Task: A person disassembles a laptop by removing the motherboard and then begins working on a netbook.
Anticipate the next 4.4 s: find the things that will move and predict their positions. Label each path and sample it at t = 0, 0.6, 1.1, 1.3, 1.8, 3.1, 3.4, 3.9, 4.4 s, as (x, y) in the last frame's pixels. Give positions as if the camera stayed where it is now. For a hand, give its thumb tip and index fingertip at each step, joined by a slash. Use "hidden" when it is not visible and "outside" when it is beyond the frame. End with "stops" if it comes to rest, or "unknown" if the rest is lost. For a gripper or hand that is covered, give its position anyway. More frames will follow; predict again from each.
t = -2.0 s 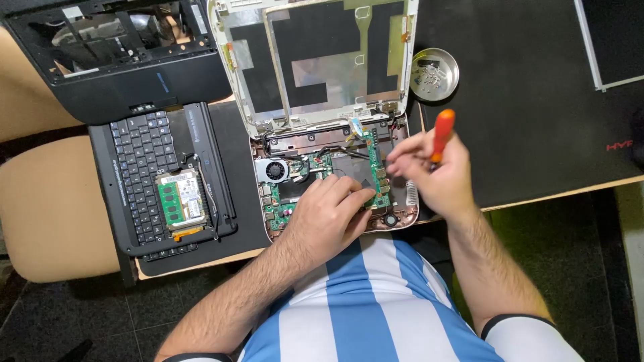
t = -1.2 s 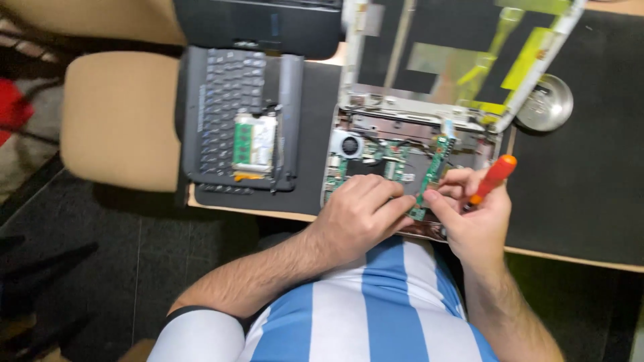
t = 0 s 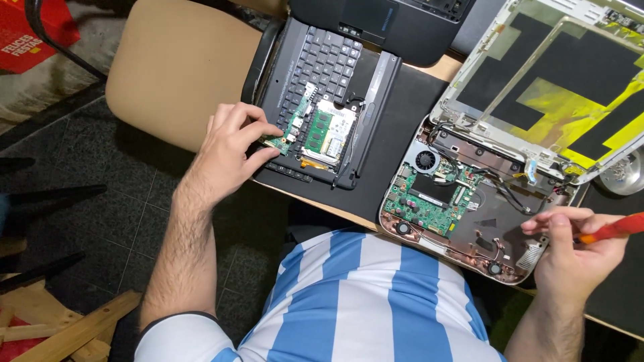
red and orange screwdriver: (604, 233) (636, 247) (632, 249) (636, 252) (618, 240) (449, 161) (441, 167) stops
left hand: (277, 152)/(278, 134) (373, 188)/(363, 188) (419, 203)/(417, 196) (419, 203)/(422, 196) (426, 203)/(423, 197) (432, 206)/(422, 189) (433, 207)/(419, 190) stops
right hand: (561, 210)/(589, 227) (622, 238)/(600, 247) (642, 249)/(604, 241) outside/(610, 244) (611, 224)/(621, 231) (437, 165)/(451, 141) (438, 168)/(437, 149) (446, 165)/(426, 148) (444, 175)/(447, 141)

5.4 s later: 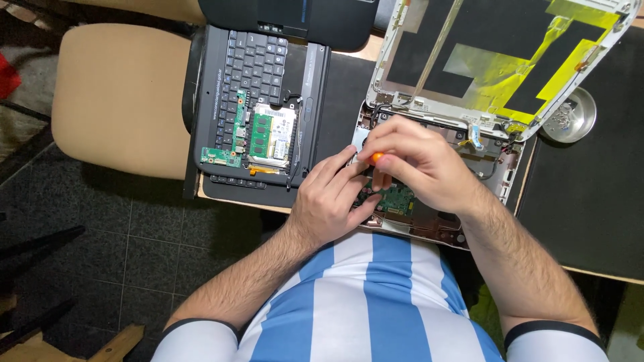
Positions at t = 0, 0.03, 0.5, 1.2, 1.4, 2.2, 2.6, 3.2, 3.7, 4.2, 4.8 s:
red and orange screwdriver: (375, 159) (374, 160) (380, 154) (375, 149) (374, 161) (385, 112) (383, 113) (378, 114) (375, 111) (374, 114) (371, 117)
right hand: (378, 154)/(359, 156) (379, 152)/(358, 155) (378, 153)/(369, 155) (383, 144)/(355, 131) (364, 170)/(370, 151) (384, 112)/(389, 96) (380, 113)/(386, 99) (370, 116)/(367, 103) (359, 116)/(351, 92) (365, 125)/(376, 93) (372, 115)/(365, 96)

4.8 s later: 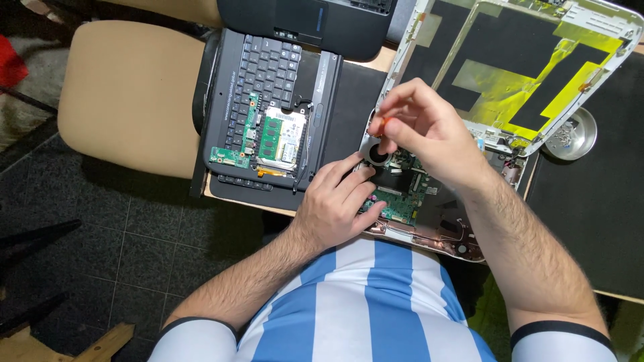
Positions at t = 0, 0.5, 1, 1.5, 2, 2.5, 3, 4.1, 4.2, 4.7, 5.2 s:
red and orange screwdriver: (382, 127) (383, 123) (380, 118) (377, 123) (387, 126) (484, 140) (479, 141) (434, 117) (424, 112) (397, 104) (393, 107)
small silver cooling fan: (376, 152) (376, 152) (376, 152) (376, 152) (376, 152) (389, 155) stops
left hand: (387, 199)/(374, 186) (386, 199)/(374, 186) (386, 200)/(373, 187) (386, 200)/(372, 187) (385, 197)/(375, 184) (384, 166)/(378, 139) (379, 165)/(379, 135) (377, 173)/(379, 145) (375, 175)/(379, 143) (373, 177)/(371, 146) (373, 177)/(373, 144)
right hand: (384, 125)/(377, 106) (392, 115)/(380, 97) (389, 108)/(370, 95) (386, 112)/(373, 97) (382, 135)/(370, 99) (490, 122)/(487, 116) (487, 119)/(484, 117) (439, 114)/(434, 103) (420, 111)/(417, 101) (386, 101)/(392, 98) (380, 104)/(388, 98)

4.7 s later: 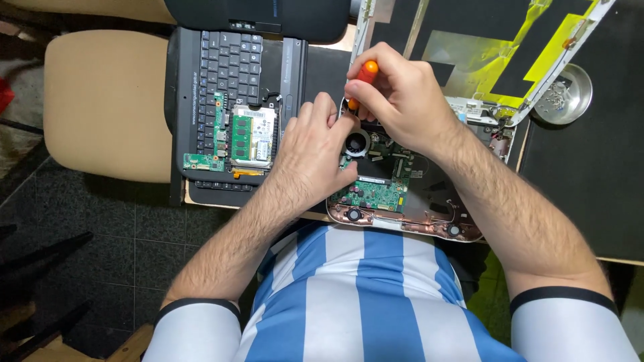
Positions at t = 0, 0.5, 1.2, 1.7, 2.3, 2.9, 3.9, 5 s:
red and orange screwdriver: (360, 85) (358, 89) (356, 91) (345, 106) (340, 107) (334, 108) (339, 104) (446, 107)
right hand: (348, 84)/(355, 80) (343, 87)/(351, 80) (345, 94)/(338, 85) (333, 117)/(346, 100) (330, 113)/(327, 113) (334, 105)/(311, 109) (332, 92)/(311, 95) (469, 63)/(442, 61)

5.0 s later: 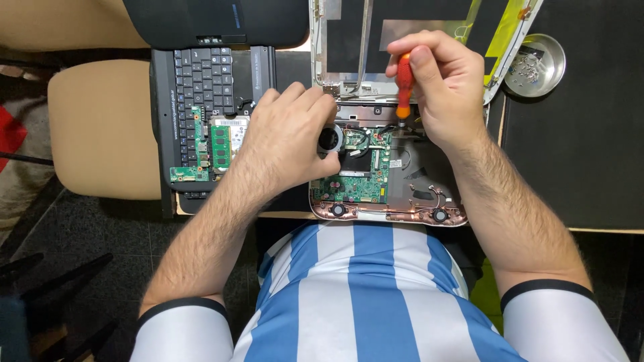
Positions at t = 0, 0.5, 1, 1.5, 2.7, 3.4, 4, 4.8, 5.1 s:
red and orange screwdriver: (404, 93) (426, 123) (515, 146) (512, 143) (365, 123) (357, 121) (336, 122) (356, 122) (352, 112)
small silver cooling fan: (330, 139) (291, 182) (174, 139) stops
left hand: (332, 152)/(322, 127) (299, 188)/(290, 165) (188, 134)/(163, 126) (192, 134)/(160, 130) (362, 192)/(340, 145) (361, 188)/(339, 145) stops
right hand: (415, 47)/(394, 49) (416, 140)/(413, 113) (510, 137)/(518, 120) (496, 140)/(515, 115) (361, 125)/(355, 99) (355, 124)/(345, 102) (344, 123)/(332, 118) (346, 132)/(352, 111) (357, 109)/(349, 93)

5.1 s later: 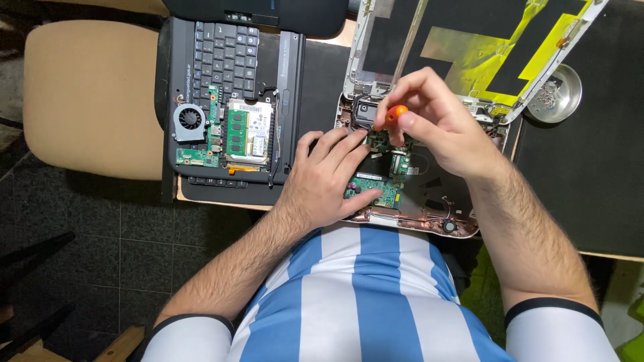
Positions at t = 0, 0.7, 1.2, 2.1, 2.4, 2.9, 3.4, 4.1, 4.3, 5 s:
red and orange screwdriver: (392, 117) (384, 123) (383, 123) (385, 120) (380, 118) (391, 111) (624, 111) (638, 118) (494, 175) (416, 202)
left hand: (382, 190)/(367, 147) (381, 188)/(366, 147) (380, 188)/(365, 147) (379, 188)/(364, 149) (381, 190)/(367, 147) (381, 188)/(366, 147) (378, 186)/(368, 151) (353, 176)/(359, 172) (348, 176)/(357, 179) (343, 188)/(337, 192)
right hand: (401, 115)/(390, 98) (389, 119)/(374, 118) (394, 113)/(374, 118) (383, 129)/(390, 105) (379, 122)/(373, 94) (392, 112)/(387, 94) (587, 109)/(625, 94) (629, 110)/(623, 108) (462, 181)/(497, 155) (399, 198)/(428, 185)

